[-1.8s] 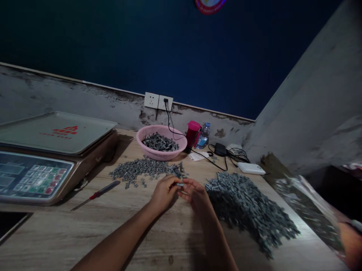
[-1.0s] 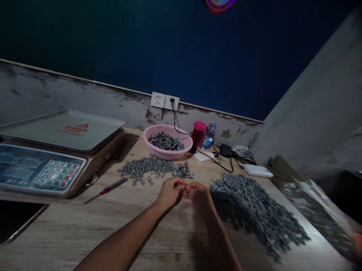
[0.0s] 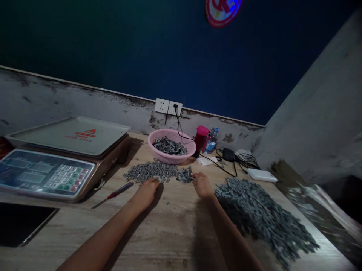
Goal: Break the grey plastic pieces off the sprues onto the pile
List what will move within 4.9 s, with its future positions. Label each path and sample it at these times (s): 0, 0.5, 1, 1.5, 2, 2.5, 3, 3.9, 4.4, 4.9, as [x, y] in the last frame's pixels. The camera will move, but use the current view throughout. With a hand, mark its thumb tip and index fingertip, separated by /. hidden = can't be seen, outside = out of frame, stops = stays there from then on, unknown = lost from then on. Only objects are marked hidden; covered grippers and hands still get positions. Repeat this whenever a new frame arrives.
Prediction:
small grey plastic piece: [192, 178] [189, 186] [188, 187] [188, 186] [188, 192] [188, 192] [185, 193] [187, 193] [184, 194] [187, 189]
left hand: [152, 188]/[157, 191] [162, 186]/[165, 186] [189, 187]/[186, 184] [188, 185]/[183, 185] [190, 193]/[186, 184] [189, 197]/[187, 180] [188, 195]/[191, 192] [193, 196]/[192, 192] [188, 194]/[190, 194] [189, 192]/[186, 189]
right hand: [195, 181]/[191, 180] [189, 183]/[192, 184] [189, 187]/[189, 185] [192, 188]/[193, 190] [189, 190]/[190, 194] [189, 192]/[189, 188] [190, 191]/[190, 194] [193, 193]/[194, 194] [187, 194]/[191, 193] [191, 189]/[191, 188]

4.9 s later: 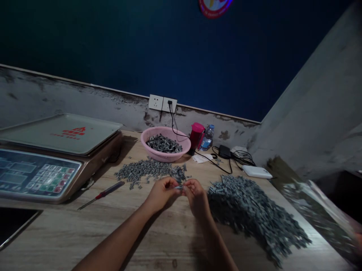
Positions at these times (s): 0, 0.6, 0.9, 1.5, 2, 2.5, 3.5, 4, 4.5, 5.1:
right hand: [184, 187]/[184, 186] [182, 192]/[183, 190] [183, 191]/[185, 189] [181, 192]/[180, 184] [182, 193]/[180, 184] [180, 193]/[180, 183] [182, 193]/[181, 185] [177, 192]/[180, 182] [181, 189]/[182, 182] [183, 188]/[185, 182]

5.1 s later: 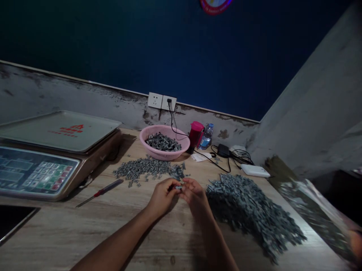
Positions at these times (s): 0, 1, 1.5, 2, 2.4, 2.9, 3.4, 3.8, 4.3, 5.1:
small grey plastic piece: [179, 187] [180, 188] [189, 191] hidden hidden hidden hidden hidden hidden hidden
small grey plastic piece: hidden hidden hidden hidden [181, 179] [178, 188] [178, 188] [179, 189] [178, 184] [183, 188]
left hand: [178, 189]/[181, 187] [175, 190]/[180, 188] [173, 189]/[176, 190] [146, 177]/[149, 178] [145, 177]/[149, 178] [147, 179]/[150, 180] [178, 187]/[178, 182] [179, 189]/[178, 182] [181, 188]/[175, 184] [178, 185]/[173, 181]
right hand: [182, 186]/[184, 180] [181, 186]/[184, 184] [194, 190]/[191, 188] [194, 187]/[189, 185] [181, 180]/[181, 181] [180, 183]/[181, 183] [179, 184]/[178, 183] [180, 185]/[181, 184] [178, 186]/[180, 184] [184, 182]/[185, 181]

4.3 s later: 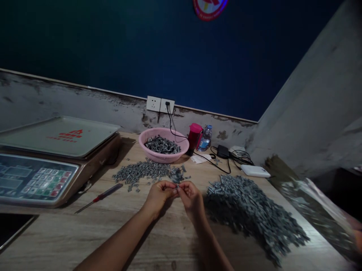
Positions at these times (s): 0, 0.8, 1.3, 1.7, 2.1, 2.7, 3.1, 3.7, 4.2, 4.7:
small grey plastic piece: [177, 187] [183, 190] [182, 197] [178, 197] [175, 189] [176, 186] [179, 191] [177, 195] [176, 191] [178, 186]
left hand: [180, 190]/[175, 187] [177, 188]/[172, 183] [180, 193]/[176, 183] [179, 195]/[176, 179] [174, 189]/[177, 189] [176, 188]/[178, 186] [180, 193]/[181, 189] [180, 197]/[184, 196] [176, 192]/[178, 191] [176, 186]/[174, 183]
right hand: [178, 189]/[179, 187] [183, 185]/[184, 184] [179, 191]/[181, 187] [176, 192]/[177, 190] [181, 188]/[182, 190] [184, 186]/[183, 185] [185, 190]/[184, 191] [181, 194]/[185, 193] [178, 192]/[179, 195] [182, 188]/[179, 188]

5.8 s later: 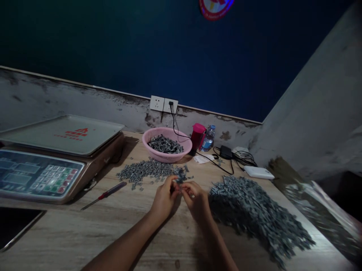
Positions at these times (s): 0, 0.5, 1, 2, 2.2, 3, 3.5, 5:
left hand: [177, 191]/[178, 178] [177, 193]/[181, 183] [180, 192]/[185, 183] [183, 195]/[186, 191] [180, 193]/[185, 191] [179, 190]/[183, 188] [180, 189]/[181, 186] [141, 190]/[147, 189]
right hand: [185, 190]/[181, 188] [183, 194]/[180, 185] [182, 192]/[183, 184] [183, 191]/[185, 184] [183, 189]/[186, 185] [183, 188]/[186, 186] [181, 190]/[183, 189] [175, 179]/[171, 177]

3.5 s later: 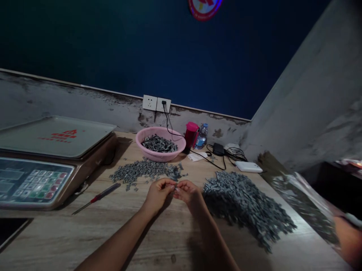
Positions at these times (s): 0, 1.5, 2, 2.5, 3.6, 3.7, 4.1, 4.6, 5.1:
left hand: [175, 186]/[175, 184] [135, 190]/[142, 188] [147, 186]/[151, 185] [165, 179]/[162, 177] [169, 182]/[169, 181] [169, 182]/[168, 180] [172, 183]/[168, 175] [172, 188]/[170, 178] [170, 183]/[170, 180]
right hand: [176, 188]/[178, 187] [170, 177]/[166, 175] [176, 178]/[174, 175] [175, 177]/[175, 178] [169, 181]/[172, 180] [169, 181]/[172, 180] [171, 182]/[174, 178] [171, 182]/[172, 183] [174, 180]/[173, 177]

